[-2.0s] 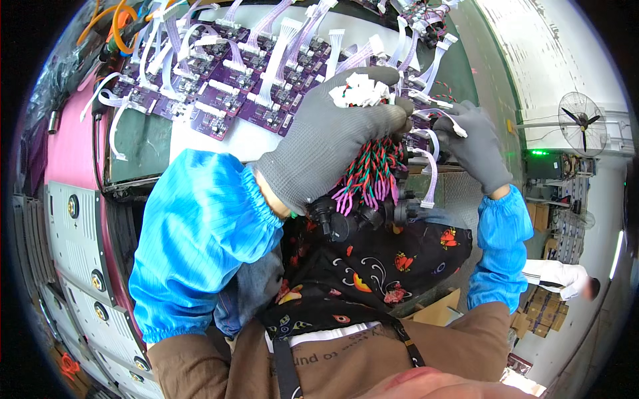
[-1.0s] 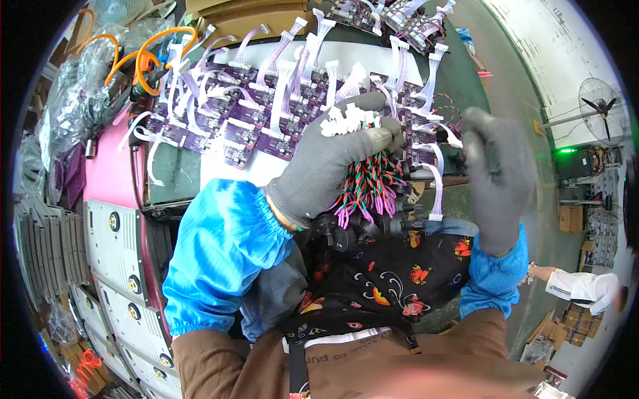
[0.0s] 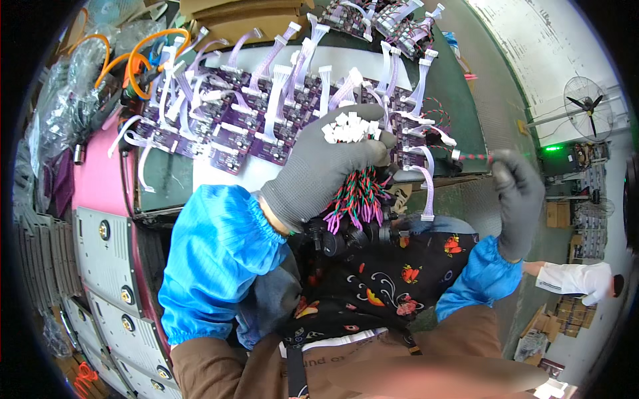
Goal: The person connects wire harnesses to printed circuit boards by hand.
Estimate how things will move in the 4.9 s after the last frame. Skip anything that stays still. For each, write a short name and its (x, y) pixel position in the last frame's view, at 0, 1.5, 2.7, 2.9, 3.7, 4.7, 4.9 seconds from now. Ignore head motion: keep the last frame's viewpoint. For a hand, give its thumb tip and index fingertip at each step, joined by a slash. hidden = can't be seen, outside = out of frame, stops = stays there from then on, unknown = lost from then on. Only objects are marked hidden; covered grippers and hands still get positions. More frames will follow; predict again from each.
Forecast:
bundle of twisted wire harnesses with white plugs: (355, 185) (362, 195) (365, 195) (355, 189) (346, 187) (350, 190) (351, 191)
twisted wire harness with black switch: (481, 157) (454, 174) (433, 171) (428, 167) hidden hidden hidden
twisted wire harness with black switch: hidden hidden hidden hidden (360, 186) (410, 82) (398, 87)
left hand: (376, 150)/(375, 115) (398, 166)/(392, 127) (406, 162)/(404, 126) (387, 152)/(386, 120) (375, 143)/(370, 114) (380, 157)/(376, 129) (379, 162)/(376, 132)
right hand: (494, 164)/(491, 156) (457, 168)/(457, 159) (430, 165)/(430, 154) (432, 167)/(433, 153) (361, 196)/(375, 187) (412, 82)/(411, 77) (397, 83)/(399, 80)

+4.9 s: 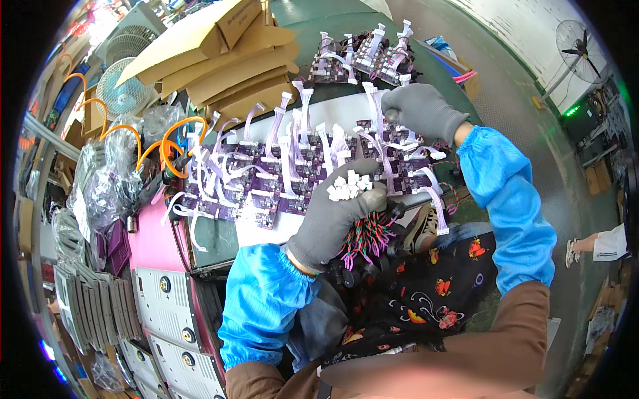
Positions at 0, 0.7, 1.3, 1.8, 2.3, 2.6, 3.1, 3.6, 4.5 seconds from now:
bundle of twisted wire harnesses with white plugs: (364, 224) (364, 226) (365, 227) (366, 227) (356, 212) (352, 213) (355, 212) (361, 220) (356, 223)
twisted wire harness with black switch: (389, 120) (387, 123) (387, 127) (396, 124) (408, 121) (417, 118) (417, 118) hidden hidden
twisted wire harness with black switch: hidden hidden hidden hidden hidden (368, 201) (385, 185) (406, 132) hidden
right hand: (391, 114)/(393, 111) (387, 120)/(387, 114) (386, 127)/(387, 122) (385, 132)/(381, 117) (391, 139)/(393, 120) (371, 213)/(380, 195) (389, 154)/(383, 157) (414, 131)/(408, 124) (390, 127)/(391, 121)

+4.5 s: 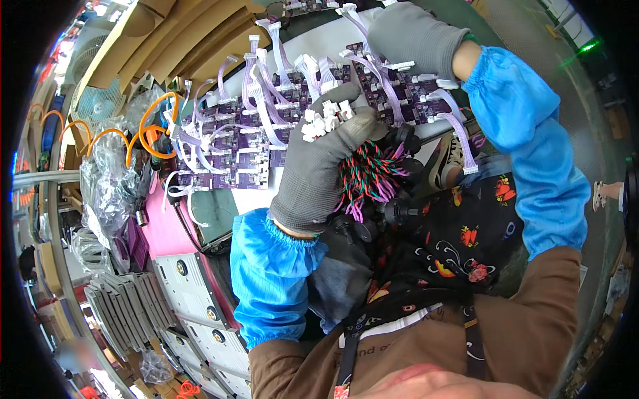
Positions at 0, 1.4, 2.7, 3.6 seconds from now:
twisted wire harness with black switch: hidden (364, 135) (405, 34) (403, 34)
left hand: (368, 114)/(357, 93) (348, 104)/(361, 86) (358, 116)/(356, 85) (360, 113)/(360, 86)
right hand: (392, 48)/(391, 41) (368, 126)/(378, 113) (425, 46)/(417, 35) (403, 70)/(404, 58)

